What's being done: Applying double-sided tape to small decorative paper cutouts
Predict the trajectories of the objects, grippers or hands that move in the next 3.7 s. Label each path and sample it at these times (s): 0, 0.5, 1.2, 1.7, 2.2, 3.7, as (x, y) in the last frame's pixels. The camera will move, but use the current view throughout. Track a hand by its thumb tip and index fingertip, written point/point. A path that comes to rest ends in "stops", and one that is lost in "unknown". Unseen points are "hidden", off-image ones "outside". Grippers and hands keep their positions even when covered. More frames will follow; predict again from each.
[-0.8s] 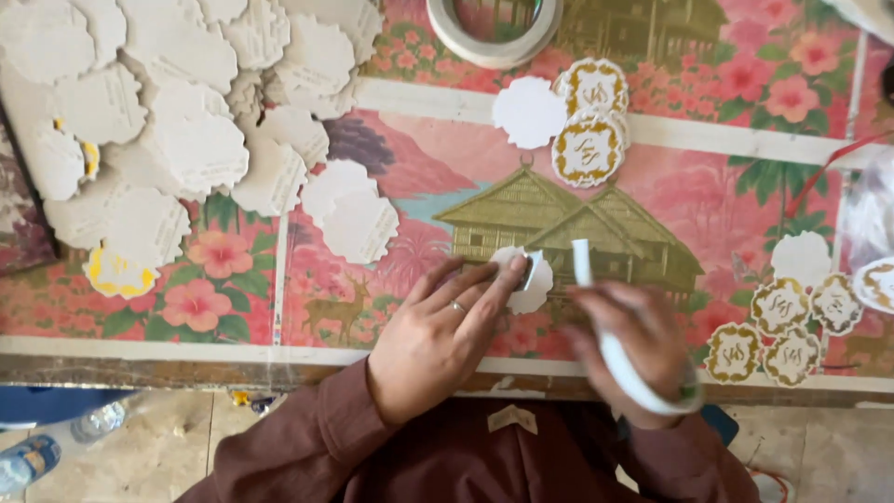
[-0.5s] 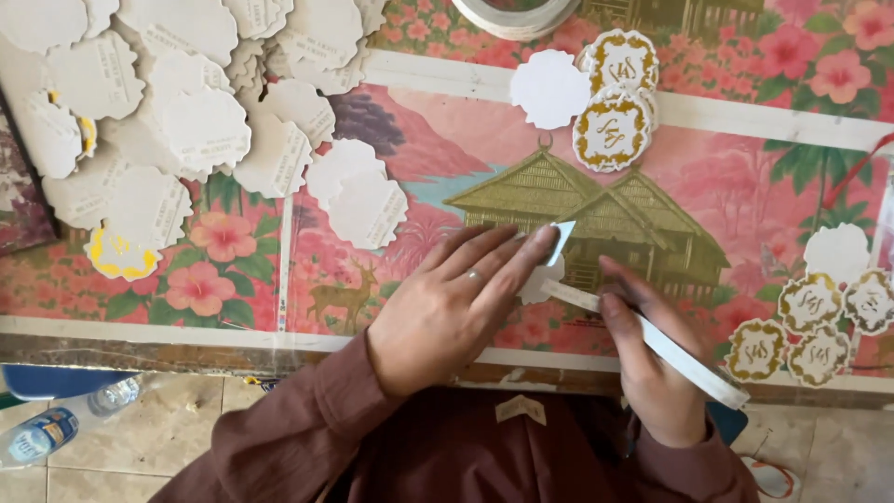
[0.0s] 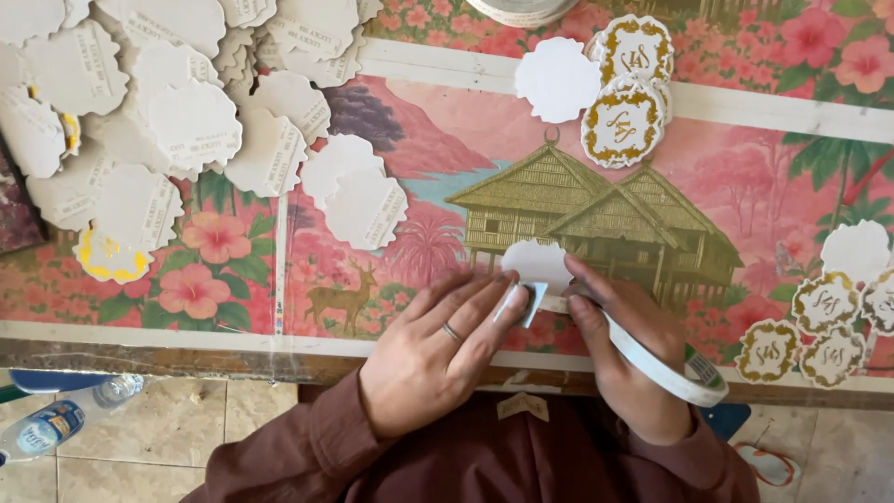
white double-sided tape roll: (665, 366) (693, 377) (698, 425) (718, 406) (710, 353) (623, 348)
scalloped white paper cutout: (536, 270) (538, 273) (360, 173) (346, 166) stops
scalloped white paper cutout: (556, 80) (556, 80) (556, 80) (550, 109) (565, 213) (497, 265)
small metal cutting blade: (532, 303) (484, 224) (407, 96) outside (539, 204) (507, 302)
left hand: (483, 333)/(523, 291) (540, 351)/(548, 297) (385, 151)/(396, 96) (514, 112)/outside (489, 235)/(545, 199) (462, 328)/(495, 293)
right hand: (576, 304)/(572, 260) (605, 311)/(614, 286) (643, 350)/(655, 334) (666, 335)/(674, 313) (657, 285)/(662, 253) (532, 292)/(537, 246)

